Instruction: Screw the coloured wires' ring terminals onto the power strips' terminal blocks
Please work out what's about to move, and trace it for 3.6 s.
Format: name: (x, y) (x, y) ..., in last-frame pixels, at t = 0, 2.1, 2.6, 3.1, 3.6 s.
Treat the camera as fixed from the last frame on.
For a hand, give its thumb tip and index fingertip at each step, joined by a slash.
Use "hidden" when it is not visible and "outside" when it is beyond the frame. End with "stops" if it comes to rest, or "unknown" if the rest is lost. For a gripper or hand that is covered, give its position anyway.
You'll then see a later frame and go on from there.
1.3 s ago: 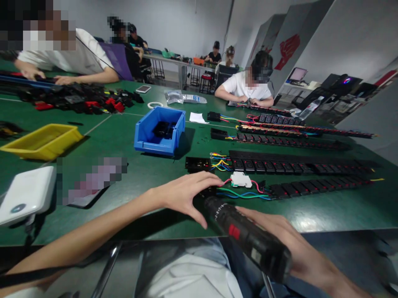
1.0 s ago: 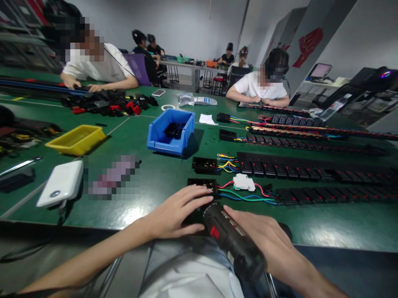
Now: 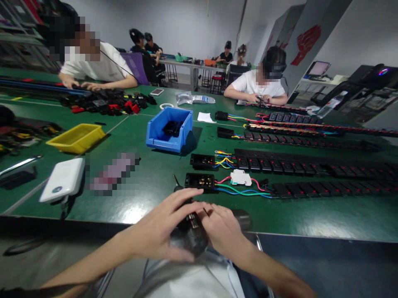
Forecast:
black cordless drill: (194, 229) (179, 209) stops
black power strip with white breaker: (295, 190) (291, 172) (289, 169) (287, 165) (289, 172)
long grey power strip with sockets: (311, 157) (311, 157) (311, 157) (311, 157) (300, 139)
left hand: (189, 241)/(203, 203) (213, 175)/(220, 157) unknown
right hand: (204, 222)/(194, 207) (312, 166)/(317, 167) unknown

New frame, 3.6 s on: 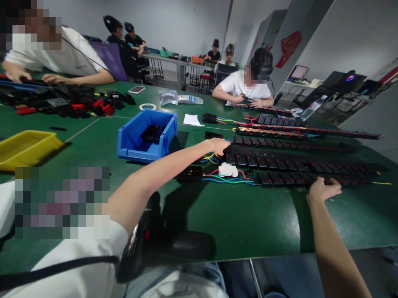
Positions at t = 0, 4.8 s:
long grey power strip with sockets: (298, 156) (274, 209)
left hand: (223, 155)/(230, 147) (205, 219)/(211, 199)

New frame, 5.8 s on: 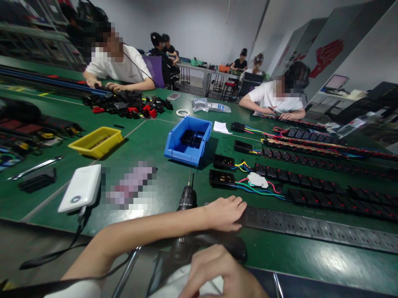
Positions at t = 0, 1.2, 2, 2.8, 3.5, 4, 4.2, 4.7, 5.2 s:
long grey power strip with sockets: (316, 228) (311, 226) (320, 232) (359, 245) (347, 237) (340, 233) (332, 227) (319, 223) (320, 221)
black terminal block housing: hidden hidden (202, 158) (219, 206) (223, 203) (224, 204) (224, 206) (225, 207) (228, 208)
left hand: (241, 226)/(246, 205) (189, 143)/(189, 141) (194, 154)/(196, 151) (208, 205)/(214, 207) (206, 201)/(215, 206) (225, 213)/(229, 197) (224, 216)/(231, 199) (225, 218)/(227, 199) (230, 217)/(231, 203)

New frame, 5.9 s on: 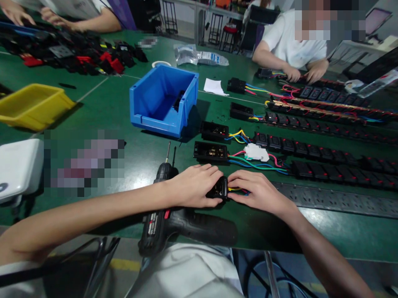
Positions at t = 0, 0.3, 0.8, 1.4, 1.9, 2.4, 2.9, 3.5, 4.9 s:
long grey power strip with sockets: (318, 199) (315, 198) (314, 197) (317, 198) (321, 200) (321, 200) (316, 197) (310, 194) (350, 210)
left hand: (221, 201)/(221, 181) (223, 202)/(225, 180) (223, 202)/(226, 179) (224, 204)/(227, 180) (224, 204)/(227, 179) (222, 201)/(228, 179) (224, 203)/(231, 179) (223, 200)/(231, 178) (174, 102)/(174, 94)
right hand: (231, 196)/(228, 190) (231, 197)/(229, 189) (231, 198)/(231, 193) (232, 197)/(234, 194) (234, 196)/(234, 194) (235, 186)/(232, 185) (236, 183)/(233, 184) (236, 185)/(238, 185) (239, 181)/(235, 181)

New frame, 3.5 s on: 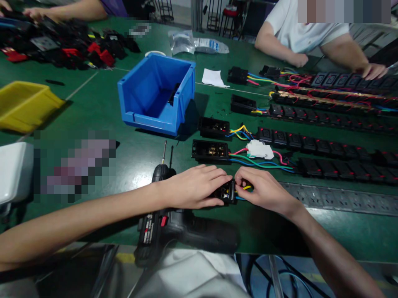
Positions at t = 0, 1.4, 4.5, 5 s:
long grey power strip with sockets: (322, 199) (371, 218) (382, 224) (378, 223)
black terminal block housing: (221, 192) (215, 186) stops
left hand: (224, 204)/(233, 179) (167, 96)/(168, 87) unknown

